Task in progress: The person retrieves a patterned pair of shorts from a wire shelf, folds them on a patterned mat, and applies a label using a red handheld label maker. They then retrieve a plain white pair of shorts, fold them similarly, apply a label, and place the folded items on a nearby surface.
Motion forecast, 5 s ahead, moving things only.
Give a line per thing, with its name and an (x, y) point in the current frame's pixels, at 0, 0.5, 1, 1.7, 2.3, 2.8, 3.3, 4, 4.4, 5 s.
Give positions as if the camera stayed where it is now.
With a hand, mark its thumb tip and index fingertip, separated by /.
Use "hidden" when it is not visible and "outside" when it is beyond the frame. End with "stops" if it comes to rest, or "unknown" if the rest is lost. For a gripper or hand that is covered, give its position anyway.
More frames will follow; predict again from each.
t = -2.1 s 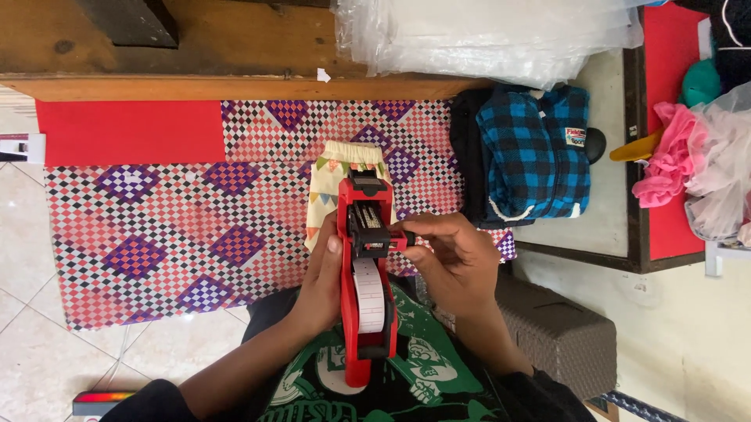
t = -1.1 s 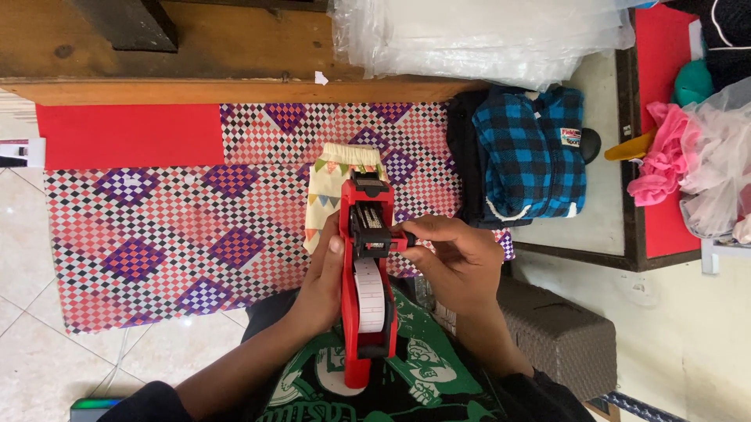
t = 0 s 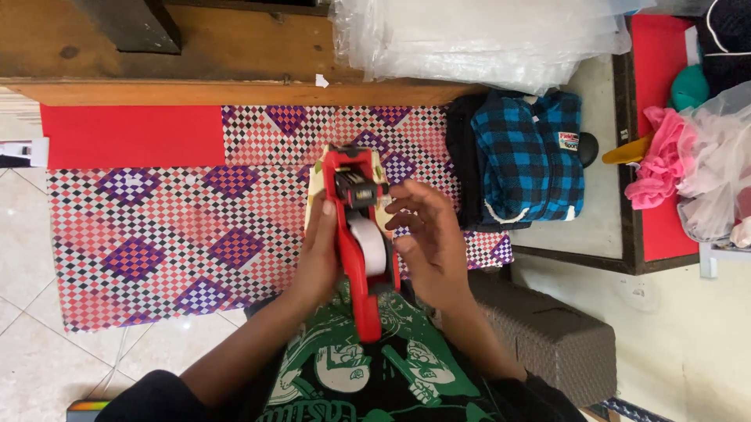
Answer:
red handheld label gun: (361, 230) (371, 228) (387, 228) (403, 209) (375, 230) (395, 217) (390, 181) (395, 170) stops
cream shorts with bunting pattern: (319, 193) (319, 193) (319, 193) (319, 193) (319, 193) (319, 193) (319, 193) (364, 238) (680, 192) (646, 152)
left hand: (322, 205)/(341, 188) (353, 218)/(349, 186) (379, 233)/(369, 192) (352, 214)/(335, 177) (342, 238)/(326, 192) (340, 237)/(326, 194) (313, 250)/(297, 210) (324, 246)/(302, 233) (471, 218)/(460, 204) (535, 171)/(508, 162)
right hand: (399, 235)/(408, 181) (360, 272)/(367, 280) (359, 247)/(368, 258) (378, 237)/(388, 218) (380, 259)/(403, 262) (399, 249)/(413, 252) (383, 208)/(394, 212) (352, 264)/(348, 232) (538, 234)/(536, 207) (562, 202)/(569, 186)

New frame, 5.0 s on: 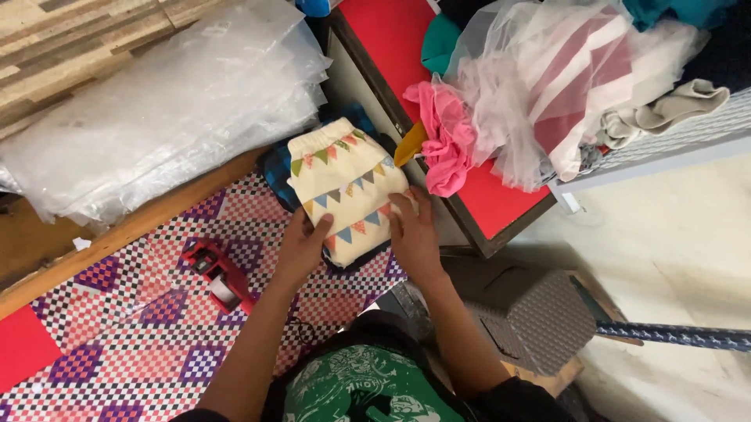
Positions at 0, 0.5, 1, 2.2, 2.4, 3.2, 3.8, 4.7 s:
red handheld label gun: (218, 278) (218, 278) (218, 278) (218, 278) (218, 278) (218, 278) (218, 278) (29, 306)
plain white pants: hidden hidden hidden outside outside (342, 288) (148, 407) (132, 396)
left hand: (332, 213)/(319, 207) (359, 180)/(355, 147) (360, 183)/(358, 150) outside outside (250, 297)/(244, 258) (142, 401)/(133, 385) (66, 337)/(89, 302)
right hand: (393, 215)/(391, 196) (331, 236)/(380, 178) (330, 234)/(380, 179) outside outside (539, 187)/(467, 149) (208, 398)/(213, 374) (90, 308)/(74, 275)

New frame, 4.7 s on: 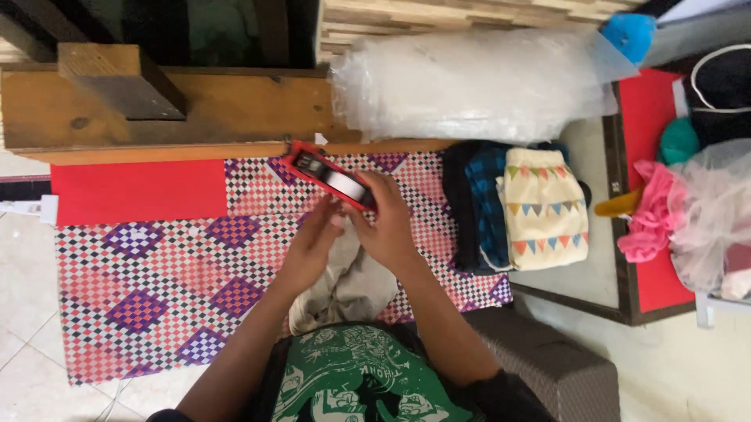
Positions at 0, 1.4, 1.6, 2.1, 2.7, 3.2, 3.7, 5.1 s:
red handheld label gun: (332, 179) (262, 116) stops
plain white pants: (346, 287) (306, 255) (292, 262) (290, 256) (301, 275) (290, 250) (290, 250) (292, 236)
left hand: (338, 216)/(332, 195) (202, 274)/(162, 261) (210, 294)/(168, 282) (243, 299)/(243, 269) (199, 217)/(207, 208) (282, 296)/(273, 266) (274, 295)/(266, 279) (299, 269)/(282, 228)
right hand: (345, 202)/(357, 171) (432, 245)/(456, 240) (423, 271)/(433, 248) (397, 263)/(399, 250) (433, 244)/(427, 243) (356, 299)/(373, 263) (392, 276)/(411, 250) (391, 298)/(392, 288)

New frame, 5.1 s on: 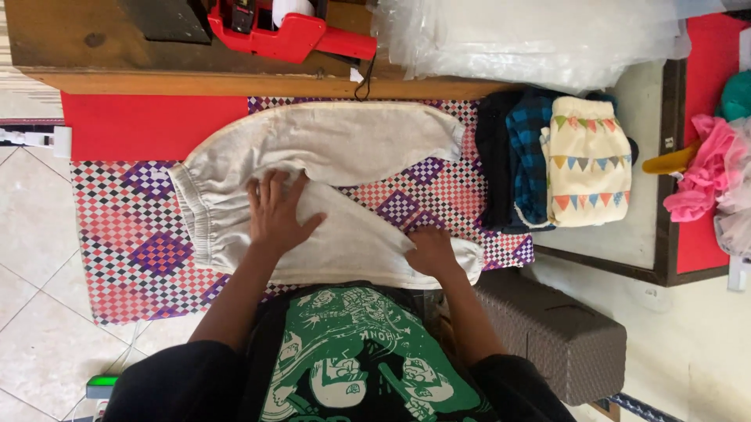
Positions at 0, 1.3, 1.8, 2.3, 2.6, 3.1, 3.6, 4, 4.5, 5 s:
plain white pants: (311, 185) (314, 201) (314, 201) (317, 206) (326, 196) (333, 195) (348, 211) (348, 214) stops
left hand: (322, 217)/(306, 173) (336, 204)/(338, 167) (304, 207)/(289, 158) (326, 237)/(320, 184) (286, 191)/(275, 162) (248, 201)/(239, 204) (270, 241)/(243, 226) (269, 247)/(246, 234) (261, 238)/(242, 221) (248, 227)/(211, 191)
right hand: (411, 254)/(411, 244) (346, 188)/(337, 155) (418, 155)/(434, 125) (348, 215)/(350, 180) (380, 179)/(390, 160) (335, 211)/(345, 185) (362, 234)/(360, 207) (362, 237)/(358, 214) (362, 237)/(358, 213) (372, 229)/(373, 204)

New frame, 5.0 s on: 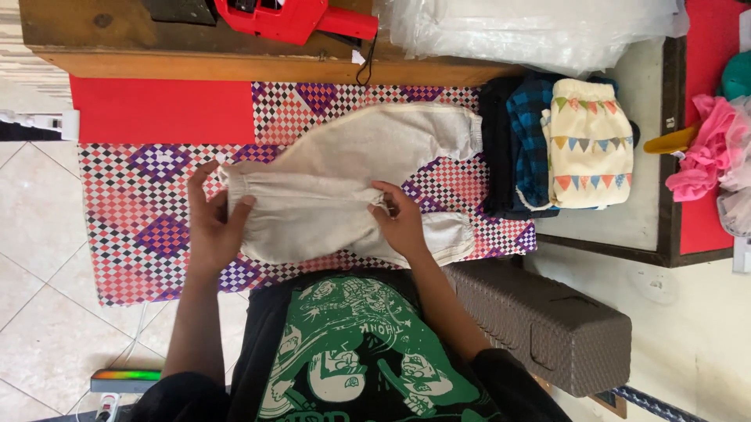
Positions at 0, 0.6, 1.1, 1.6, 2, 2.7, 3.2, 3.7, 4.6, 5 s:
plain white pants: (346, 191) (332, 205) (302, 191) (307, 194) (341, 201) (345, 198) (325, 197) (318, 192) (323, 190) (322, 181)
left hand: (251, 200)/(214, 164) (230, 223)/(221, 194) (203, 201)/(181, 186) (324, 224)/(317, 188) (352, 240)/(350, 203) (334, 229)/(331, 191) (320, 222)/(310, 187) (301, 216)/(289, 185) (289, 146)/(287, 139) (292, 141)/(291, 130)
right hand: (373, 208)/(374, 183) (438, 178)/(441, 159) (332, 172)/(331, 140) (399, 203)/(425, 179) (452, 210)/(463, 190) (452, 209)/(465, 201) (449, 201)/(456, 192) (459, 185)/(471, 179) (451, 197)/(461, 185) (461, 191)/(469, 177)

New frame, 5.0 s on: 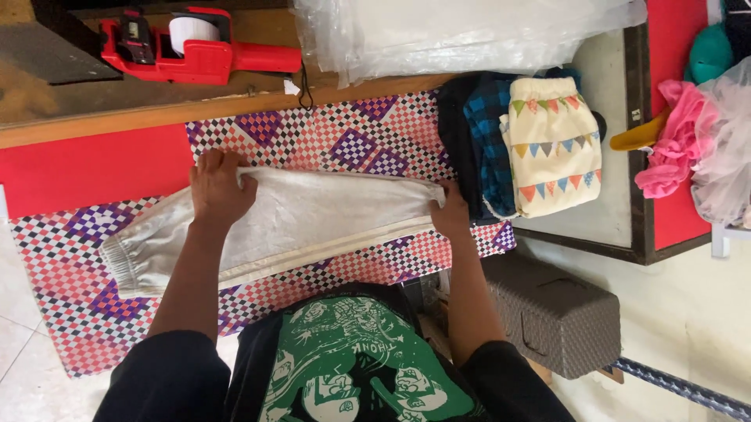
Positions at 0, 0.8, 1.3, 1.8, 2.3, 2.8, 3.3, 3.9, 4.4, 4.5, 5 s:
plain white pants: (277, 224) (276, 220) (280, 219) (280, 219) (280, 219) (280, 219) (283, 221) (310, 219) (279, 221) (278, 222) (287, 219)
left hand: (243, 179)/(241, 168) (241, 175)/(236, 158) (325, 230)/(324, 196) (217, 223)/(186, 191) (293, 215)/(282, 181) (248, 198)/(219, 158) (262, 194)/(261, 171) (305, 210)/(298, 188) (299, 213)/(291, 202) (308, 219)/(292, 204) (313, 210)/(297, 205)
right hand: (432, 202)/(440, 185) (433, 203)/(438, 186) (315, 228)/(310, 197) (395, 201)/(409, 170) (296, 228)/(293, 192) (408, 197)/(430, 170) (419, 212)/(441, 207) (437, 176)/(453, 179) (296, 268)/(313, 231) (309, 250)/(324, 223) (390, 206)/(392, 202)

